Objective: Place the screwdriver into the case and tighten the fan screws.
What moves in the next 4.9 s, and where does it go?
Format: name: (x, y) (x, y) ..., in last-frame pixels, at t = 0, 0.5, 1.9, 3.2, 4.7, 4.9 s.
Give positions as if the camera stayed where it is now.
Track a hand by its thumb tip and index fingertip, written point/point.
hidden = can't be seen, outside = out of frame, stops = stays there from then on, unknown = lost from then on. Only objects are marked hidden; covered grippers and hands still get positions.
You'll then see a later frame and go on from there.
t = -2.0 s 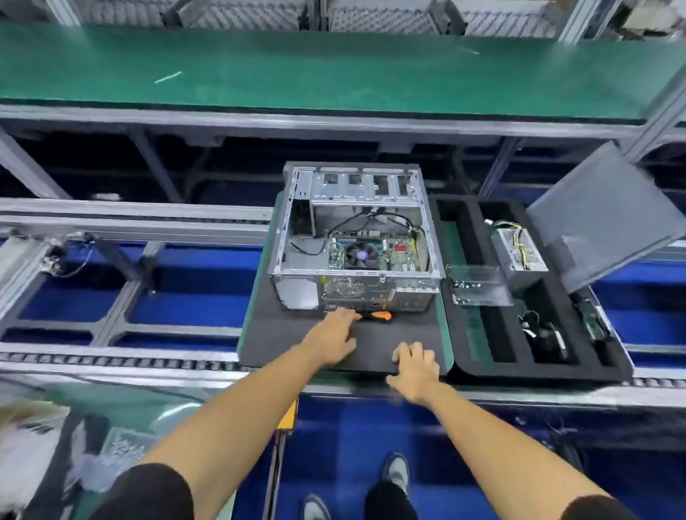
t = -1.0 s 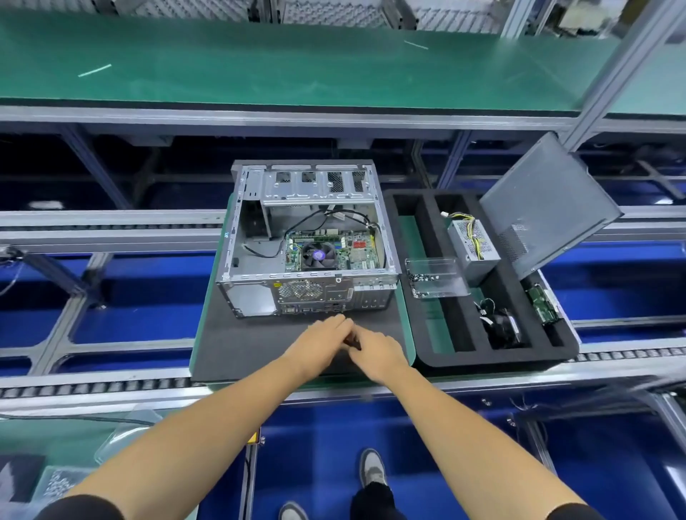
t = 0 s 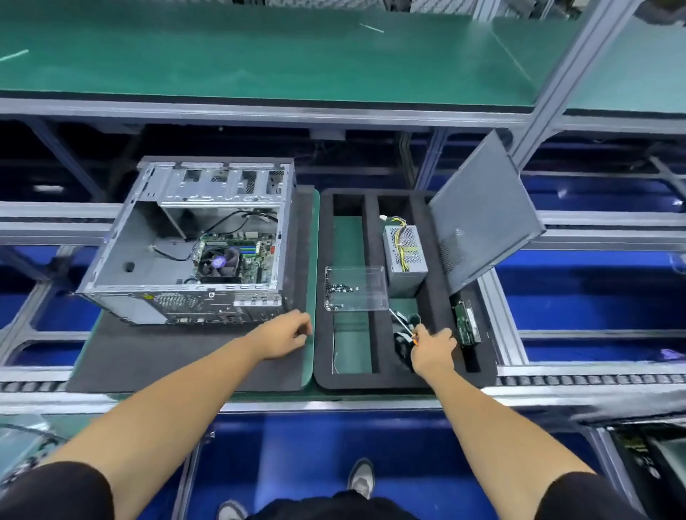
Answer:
orange-handled screwdriver: (411, 333) (413, 340) (342, 211) (220, 249) (233, 215) (212, 211)
black square cooling fan: (407, 343) (406, 340) (339, 248) (184, 265) (186, 243) (186, 244)
left hand: (301, 335)/(306, 334) (314, 341)/(316, 336) (315, 295)/(318, 241) (171, 268)/(159, 270) (176, 244)/(175, 235) (187, 246)/(187, 238)
right hand: (420, 352)/(419, 337) (413, 351)/(421, 327) (348, 222)/(351, 222) (231, 257)/(231, 259) (225, 227)/(222, 237) (210, 231)/(196, 231)

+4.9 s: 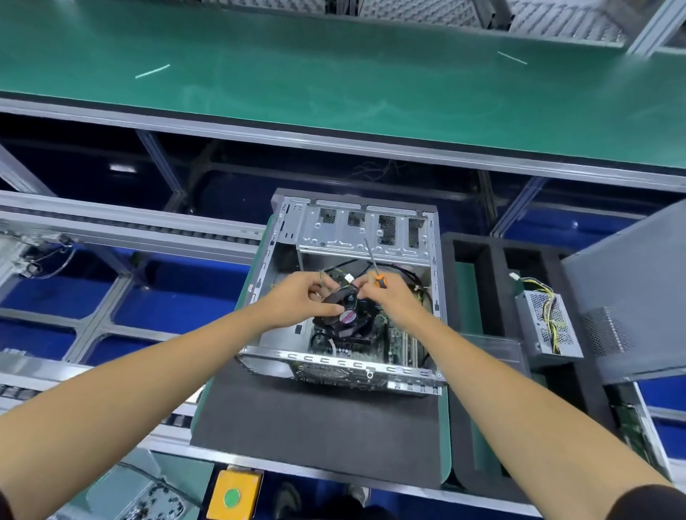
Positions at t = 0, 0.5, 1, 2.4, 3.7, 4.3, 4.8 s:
orange-handled screwdriver: (378, 276) (385, 263) (393, 272) (361, 352) (378, 320) stops
black square cooling fan: (348, 311) (342, 300) (349, 308) (339, 384) (346, 392) (337, 397) (337, 399)
left hand: (344, 311)/(339, 297) (347, 305)/(337, 269) (334, 319)/(353, 292) (342, 390)/(339, 385) (347, 391)/(345, 392) (353, 394)/(358, 385) (345, 389)/(363, 400)
right hand: (360, 290)/(360, 296) (359, 286)/(358, 287) (366, 284)/(374, 288) (356, 363)/(366, 375) (367, 325)/(363, 338) (369, 330)/(370, 344) (370, 330)/(372, 343)

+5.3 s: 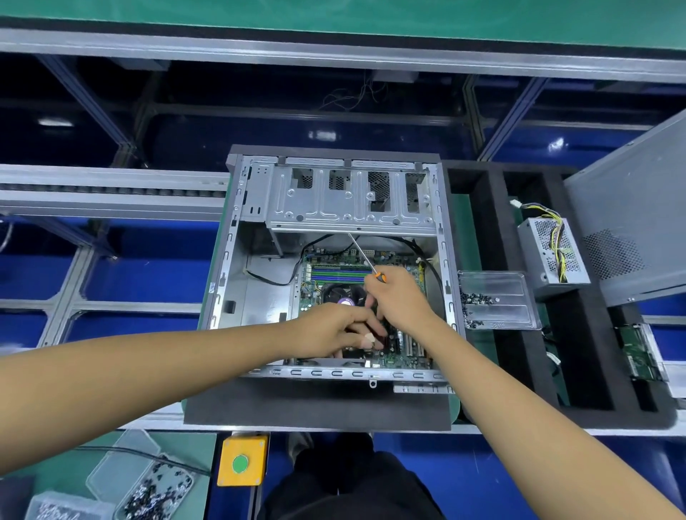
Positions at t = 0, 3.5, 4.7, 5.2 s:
orange-handled screwdriver: (378, 274) (393, 262) (395, 262) (384, 270)
right hand: (369, 280)/(371, 296) (387, 266)/(392, 283) (387, 265)/(395, 280) (377, 276)/(384, 285)

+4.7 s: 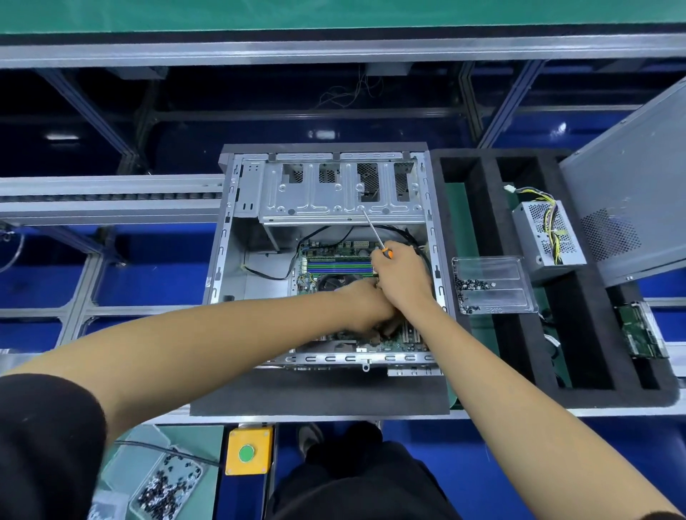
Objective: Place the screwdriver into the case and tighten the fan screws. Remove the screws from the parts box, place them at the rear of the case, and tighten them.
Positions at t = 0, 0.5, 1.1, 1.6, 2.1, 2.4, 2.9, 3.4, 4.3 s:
orange-handled screwdriver: (386, 250) (376, 259) (379, 266) (389, 263) (462, 222) (501, 249) (506, 265) stops
black square cooling fan: hidden (316, 343) (310, 344) (324, 339) (337, 320) stops
right hand: (378, 253)/(386, 268) (369, 264)/(376, 274) (373, 269)/(379, 280) (386, 270)/(389, 278) (460, 241)/(460, 241) (504, 259)/(505, 261) (511, 274)/(508, 279) stops

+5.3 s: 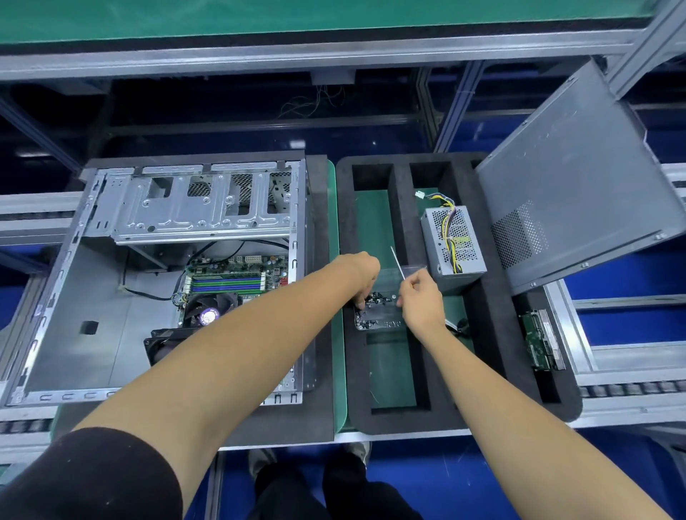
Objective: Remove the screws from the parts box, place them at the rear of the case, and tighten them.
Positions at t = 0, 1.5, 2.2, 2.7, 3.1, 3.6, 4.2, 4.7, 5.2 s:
bunch of small screws: (370, 301) (375, 299) (374, 304) (381, 302) (381, 308) (379, 309) (382, 305) (384, 302) (384, 296)
left hand: (367, 309)/(364, 294) (369, 300)/(363, 294) (362, 317)/(361, 313) (379, 295)/(375, 300) (375, 319)/(374, 313) (370, 324)/(367, 320) (379, 317)/(363, 310) (384, 300)/(381, 302) (390, 299)/(392, 301)

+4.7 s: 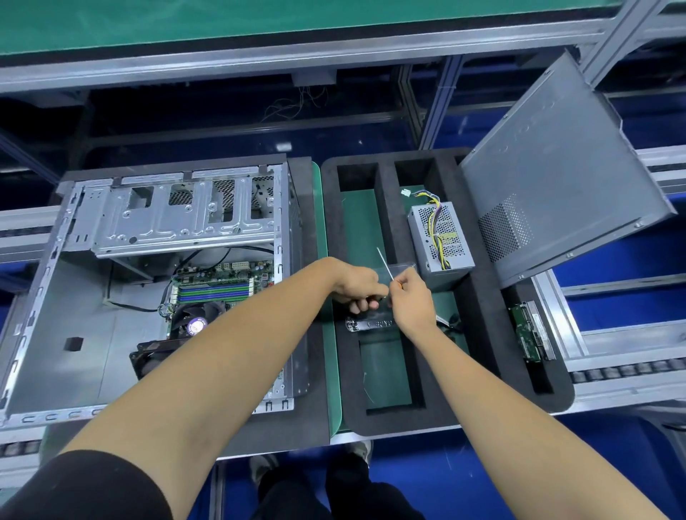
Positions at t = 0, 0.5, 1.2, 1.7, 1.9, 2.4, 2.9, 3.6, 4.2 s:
orange-handled screwdriver: (392, 278) (393, 277) (393, 278) (392, 278) (392, 278) (392, 278) (371, 229) (174, 315) (151, 338)
black square cooling fan: (152, 356) (152, 356) (152, 356) (152, 356) (152, 356) (152, 356) hidden hidden (143, 371)
bunch of small screws: (374, 300) (373, 295) (364, 313) (360, 316) (361, 316) (370, 304) (353, 265) (117, 335) (60, 387)
left hand: (374, 299)/(371, 301) (379, 297)/(381, 299) (357, 325)/(362, 314) (351, 320)/(351, 325) (361, 320)/(359, 322) (381, 299)/(362, 307) (364, 258)/(350, 265) (126, 323)/(115, 341) (42, 374)/(54, 378)
right hand: (397, 285)/(395, 290) (398, 286)/(397, 290) (398, 288)/(394, 291) (397, 287)/(394, 291) (398, 287)/(394, 291) (398, 286)/(395, 291) (373, 242)/(372, 247) (179, 329)/(189, 348) (157, 360)/(166, 367)

